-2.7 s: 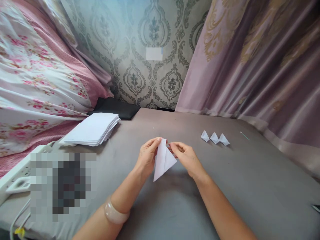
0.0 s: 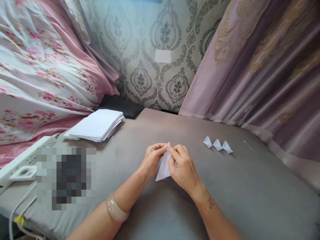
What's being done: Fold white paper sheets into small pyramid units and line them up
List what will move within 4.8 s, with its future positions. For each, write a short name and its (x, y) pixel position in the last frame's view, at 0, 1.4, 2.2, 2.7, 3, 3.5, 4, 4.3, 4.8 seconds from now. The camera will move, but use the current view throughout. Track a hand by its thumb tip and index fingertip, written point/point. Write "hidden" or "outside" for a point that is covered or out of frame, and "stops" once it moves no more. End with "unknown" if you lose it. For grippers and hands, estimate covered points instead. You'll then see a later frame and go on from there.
white folded paper: (165, 165) (169, 170) (169, 170) (179, 163) (180, 162) (178, 164) (168, 153) (169, 157) (169, 153)
left hand: (170, 147)/(170, 148) (174, 151)/(171, 153) (172, 150)/(170, 153) (178, 157)/(178, 156) (178, 157)/(177, 157) (181, 165)/(181, 162) (168, 154)/(170, 151) (167, 152)/(168, 150) (170, 155)/(171, 150)
right hand: (174, 157)/(166, 141) (171, 152)/(170, 154) (170, 155)/(170, 156) (182, 150)/(182, 150) (183, 150)/(182, 151) (180, 151)/(179, 153) (168, 154)/(172, 143) (174, 155)/(172, 148) (176, 155)/(171, 144)

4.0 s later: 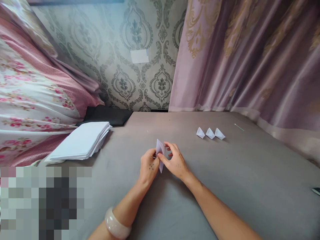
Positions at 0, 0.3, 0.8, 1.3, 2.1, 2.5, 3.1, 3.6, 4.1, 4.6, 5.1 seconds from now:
white folded paper: (161, 153) (163, 158) (161, 154) (160, 154) (168, 161) (171, 161) (173, 161) stops
left hand: (160, 155)/(163, 151) (160, 153)/(160, 150) (163, 155)/(163, 150) (156, 160)/(163, 148) (169, 154)/(169, 155) (165, 154)/(165, 156) (167, 157)/(166, 160) (167, 160)/(168, 162) (164, 160)/(169, 158) (166, 165)/(171, 169) (170, 167)/(171, 165)
right hand: (160, 155)/(163, 143) (168, 154)/(165, 148) (169, 153)/(163, 143) (170, 155)/(161, 143) (168, 149)/(166, 151) (170, 148)/(169, 150) (178, 157)/(177, 160) (182, 161)/(180, 162) (181, 163)/(171, 159) (175, 163)/(172, 160) (174, 167)/(173, 159)

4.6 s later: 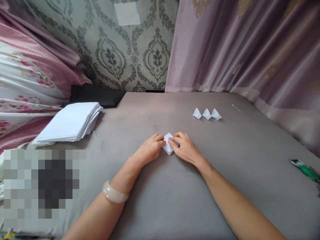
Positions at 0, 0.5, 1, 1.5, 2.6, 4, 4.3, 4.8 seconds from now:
left hand: (161, 144)/(167, 147) (166, 146)/(167, 145) (155, 137)/(158, 136) (170, 146)/(172, 146) (171, 150)/(172, 148) (151, 147)/(161, 145) (165, 152)/(164, 145) (163, 145)/(164, 145)
right hand: (171, 142)/(168, 139) (169, 146)/(169, 139) (171, 147)/(168, 139) (173, 147)/(170, 140) (181, 140)/(174, 138) (175, 152)/(165, 150) (180, 149)/(168, 146) (181, 148)/(174, 145)

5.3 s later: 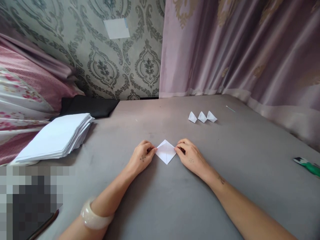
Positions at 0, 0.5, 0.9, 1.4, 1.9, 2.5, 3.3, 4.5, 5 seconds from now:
white folded paper: (166, 151) (166, 152) (166, 152) (167, 151) (167, 152) (163, 151) (162, 152) (164, 151) (163, 142)
left hand: (156, 148)/(156, 152) (155, 148)/(155, 152) (156, 148)/(154, 151) (154, 151)/(167, 146) (154, 151)/(166, 147) (146, 151)/(155, 146) (146, 157)/(154, 158) (155, 149)/(157, 139) (163, 150)/(162, 146)
right hand: (177, 147)/(175, 152) (176, 146)/(176, 151) (175, 146)/(176, 151) (178, 146)/(178, 147) (184, 152)/(174, 153) (168, 154)/(162, 147) (166, 155)/(162, 148) (175, 149)/(171, 150) (172, 149)/(172, 149)

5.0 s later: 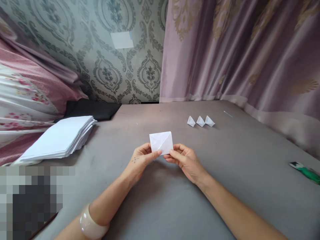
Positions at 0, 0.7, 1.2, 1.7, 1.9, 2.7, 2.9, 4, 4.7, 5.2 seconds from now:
white folded paper: (162, 143) (165, 151) (163, 150) (163, 150) (163, 150) (163, 150) (161, 150) (161, 151) (169, 151) (163, 144)
left hand: (162, 151)/(161, 148) (157, 153)/(159, 154) (157, 156)/(157, 159) (155, 153)/(153, 158) (155, 153)/(152, 158) (154, 155)/(164, 151) (154, 153)/(161, 150) (159, 156)/(157, 154) (166, 155)/(165, 150) (161, 150)/(161, 147)
right hand: (170, 150)/(170, 150) (175, 152)/(169, 153) (171, 155)/(169, 156) (172, 149)/(173, 154) (171, 150)/(174, 153) (173, 151)/(166, 150) (168, 159)/(160, 155) (169, 154)/(162, 151) (171, 152)/(168, 155) (172, 154)/(167, 142)

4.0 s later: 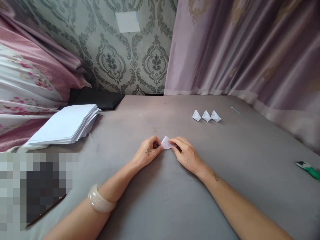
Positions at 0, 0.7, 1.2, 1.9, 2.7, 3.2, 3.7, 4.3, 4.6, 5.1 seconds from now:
white folded paper: (166, 143) (175, 143) (169, 135) (167, 136) (175, 140) (175, 145) (175, 146) (172, 140) (172, 138) (173, 145)
left hand: (163, 147)/(162, 145) (172, 147)/(171, 142) (167, 141)/(166, 138) (165, 141)/(166, 137) (167, 138)/(170, 141) (171, 146)/(175, 147) (172, 146)/(171, 151) (171, 142)/(166, 140) (170, 142)/(165, 131) (173, 145)/(171, 142)
right hand: (174, 146)/(167, 142) (177, 144)/(173, 147) (179, 146)/(174, 134) (176, 145)/(170, 134) (178, 140)/(173, 142) (179, 145)/(175, 149) (180, 144)/(176, 150) (176, 140)/(176, 140) (176, 140)/(179, 139) (176, 145)/(176, 136)

